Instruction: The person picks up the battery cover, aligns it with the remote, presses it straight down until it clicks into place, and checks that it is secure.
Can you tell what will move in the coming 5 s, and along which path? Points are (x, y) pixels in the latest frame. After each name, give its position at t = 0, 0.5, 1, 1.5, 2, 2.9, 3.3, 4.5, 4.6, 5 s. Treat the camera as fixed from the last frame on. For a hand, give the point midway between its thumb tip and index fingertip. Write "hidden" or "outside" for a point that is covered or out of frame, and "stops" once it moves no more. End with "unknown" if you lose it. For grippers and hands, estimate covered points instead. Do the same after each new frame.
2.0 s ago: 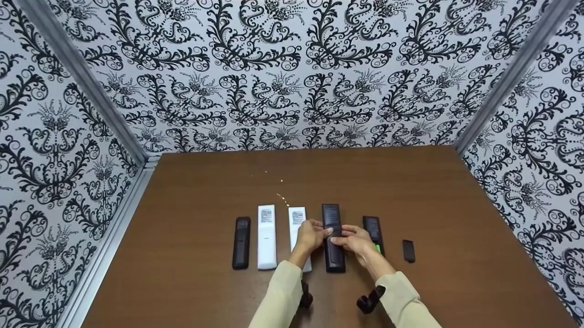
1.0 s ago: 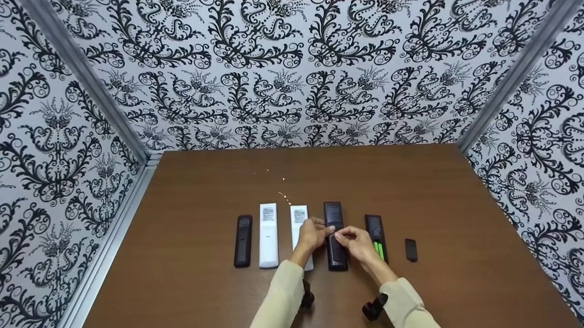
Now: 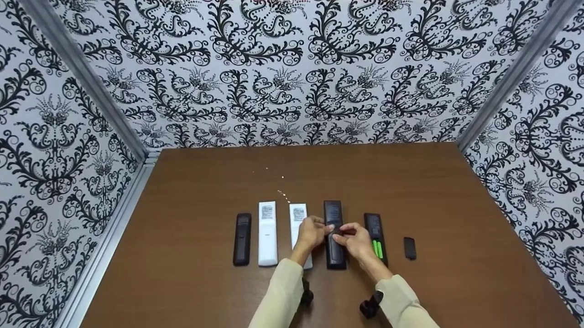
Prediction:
black battery cover: (410, 248) (410, 248) (410, 248) (410, 248) (410, 248) (410, 247) (409, 246) (409, 240) (407, 240) (398, 243)
left hand: (330, 228) (332, 227) (331, 232) (330, 232) (354, 225) (380, 232) (380, 232) (370, 228) stops
right hand: (339, 237) (341, 232) (341, 233) (347, 238) (385, 243) (414, 257) (412, 260) (416, 244) (417, 243) (407, 237)

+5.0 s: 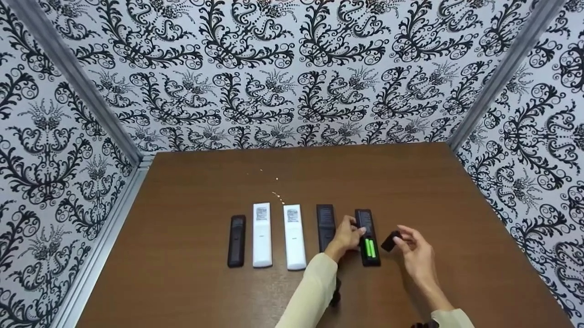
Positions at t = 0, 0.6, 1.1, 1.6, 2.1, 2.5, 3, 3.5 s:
black battery cover: (391, 241) (374, 242) (370, 245) stops
right hand: (399, 236) (378, 232) (373, 237) stops

